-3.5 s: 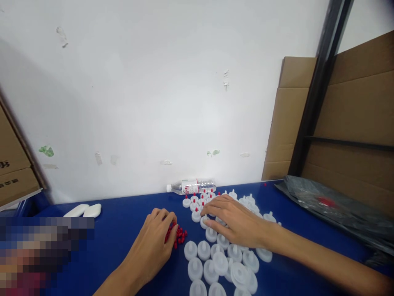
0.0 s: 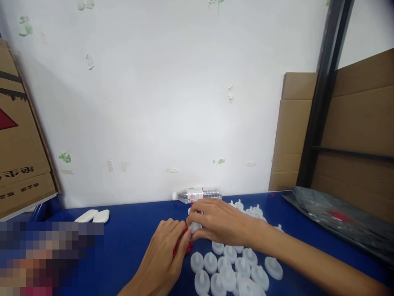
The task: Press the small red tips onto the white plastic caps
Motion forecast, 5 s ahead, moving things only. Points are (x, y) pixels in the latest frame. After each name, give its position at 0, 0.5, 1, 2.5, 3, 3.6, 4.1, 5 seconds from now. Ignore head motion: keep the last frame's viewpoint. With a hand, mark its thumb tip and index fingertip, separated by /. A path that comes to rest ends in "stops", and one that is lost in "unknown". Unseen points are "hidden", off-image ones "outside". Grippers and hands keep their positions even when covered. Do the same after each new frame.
white plastic cap: (195, 227) (194, 226) (210, 209) hidden hidden hidden hidden hidden
white plastic cap: hidden hidden hidden (208, 203) (197, 229) (204, 203) (218, 202) hidden
left hand: (189, 231)/(187, 244) (185, 223)/(180, 243) (181, 227)/(181, 234) (180, 226)/(184, 229) (188, 232)/(188, 242) (184, 220)/(176, 241) (179, 226)/(184, 230) (179, 230)/(183, 235)
right hand: (192, 239)/(191, 226) (194, 229)/(192, 226) (204, 212)/(206, 209) (205, 207)/(202, 205) (195, 247)/(194, 231) (202, 211)/(197, 208) (213, 205)/(212, 199) (219, 203)/(218, 197)

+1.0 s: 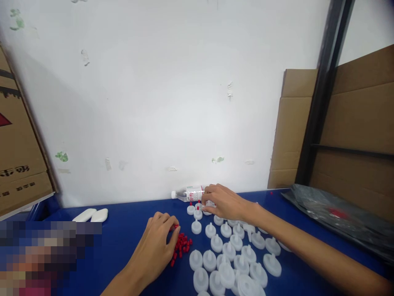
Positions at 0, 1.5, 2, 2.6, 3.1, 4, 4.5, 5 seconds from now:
white plastic cap: hidden (207, 201) (195, 228) (203, 201) (216, 201) hidden hidden hidden
white plastic cap: hidden hidden hidden hidden hidden hidden (224, 205) (212, 205)
left hand: (179, 225)/(179, 233) (179, 224)/(182, 228) (186, 231)/(187, 240) (182, 219)/(174, 239) (177, 224)/(182, 229) (177, 228)/(181, 233) (178, 229)/(181, 236) (183, 227)/(183, 235)
right hand: (203, 210)/(204, 207) (204, 206)/(201, 203) (193, 245)/(193, 229) (201, 209)/(196, 207) (212, 203)/(211, 197) (218, 201)/(217, 195) (223, 203)/(221, 197) (209, 210)/(205, 207)

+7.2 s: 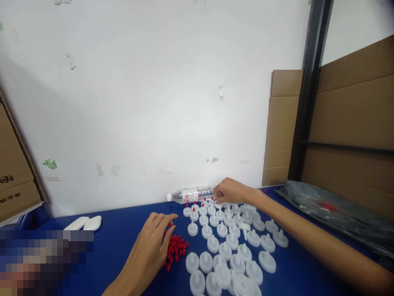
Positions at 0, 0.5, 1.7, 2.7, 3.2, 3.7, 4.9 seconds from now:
white plastic cap: hidden (219, 201) (189, 229) (215, 200) hidden hidden hidden
white plastic cap: hidden hidden hidden hidden hidden (209, 204) (188, 228)
left hand: (172, 225)/(178, 219) (175, 228)/(179, 229) (177, 230)/(179, 240) (176, 229)/(179, 232) (173, 230)/(179, 230) (173, 231)/(179, 230) (181, 232)/(181, 238)

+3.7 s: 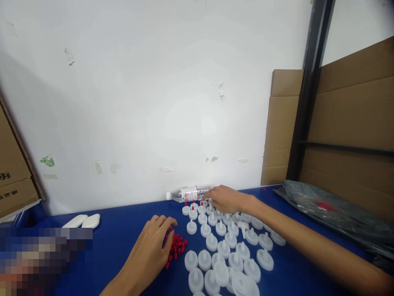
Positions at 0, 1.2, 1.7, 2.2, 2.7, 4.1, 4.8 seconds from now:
white plastic cap: (208, 203) (188, 226) (185, 228) (206, 192) (207, 202) hidden hidden
white plastic cap: hidden hidden hidden (202, 210) (202, 210) (202, 210) (186, 227)
left hand: (172, 230)/(178, 229) (181, 231)/(180, 237) (179, 223)/(171, 246) (169, 213)/(166, 235) (173, 222)/(177, 228) (172, 232)/(178, 231) (185, 233)/(182, 240)
right hand: (208, 208)/(205, 201) (188, 235)/(183, 226) (184, 230)/(185, 239) (202, 190)/(200, 191) (204, 207)/(207, 204) (201, 209)/(200, 203) (188, 228)/(185, 227)

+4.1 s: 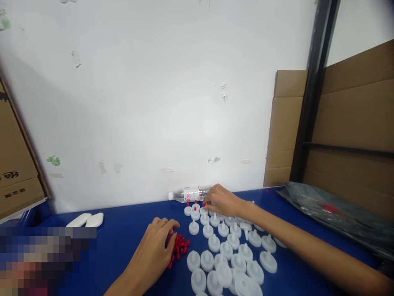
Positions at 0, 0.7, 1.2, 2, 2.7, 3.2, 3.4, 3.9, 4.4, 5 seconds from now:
white plastic cap: (204, 210) (189, 228) (191, 228) (191, 220) (208, 194) (203, 209) (204, 210) hidden hidden hidden
left hand: (174, 233)/(180, 231) (187, 234)/(184, 241) (182, 230)/(183, 241) (180, 218)/(174, 239) (172, 221)/(173, 228) (171, 226)/(176, 224) (172, 227)/(176, 230) (170, 229)/(176, 232) (171, 225)/(177, 233) (170, 221)/(166, 238)
right hand: (203, 210)/(202, 204) (191, 229)/(187, 228) (188, 237)/(185, 227) (188, 220)/(174, 225) (204, 191)/(204, 190) (202, 208)/(203, 205) (202, 209)/(203, 206) (200, 205)/(199, 204) (198, 211)/(192, 211) (197, 206)/(194, 203)

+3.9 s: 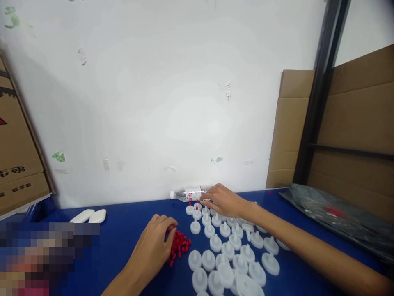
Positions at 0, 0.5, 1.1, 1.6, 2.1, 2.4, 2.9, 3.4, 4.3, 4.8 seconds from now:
white plastic cap: (198, 206) (198, 205) (202, 200) (189, 232) (200, 201) (199, 206) hidden hidden hidden hidden
white plastic cap: (197, 215) (197, 215) (197, 215) (197, 215) (197, 215) (197, 215) (196, 215) (193, 222) (200, 213) (197, 217)
left hand: (172, 227)/(178, 230) (173, 223)/(179, 231) (172, 219)/(168, 236) (181, 226)/(181, 237) (179, 221)/(175, 239) (178, 222)/(178, 230) (172, 226)/(178, 228) (181, 227)/(183, 224) (177, 218)/(172, 235) (175, 224)/(180, 229)
right hand: (202, 205)/(202, 203) (201, 210)/(194, 210) (200, 206)/(197, 202) (187, 240)/(188, 235) (199, 202)/(194, 203) (201, 204)/(196, 205) (196, 214)/(196, 219) (189, 232)/(187, 222) (194, 215)/(194, 214) (195, 211)/(191, 210)

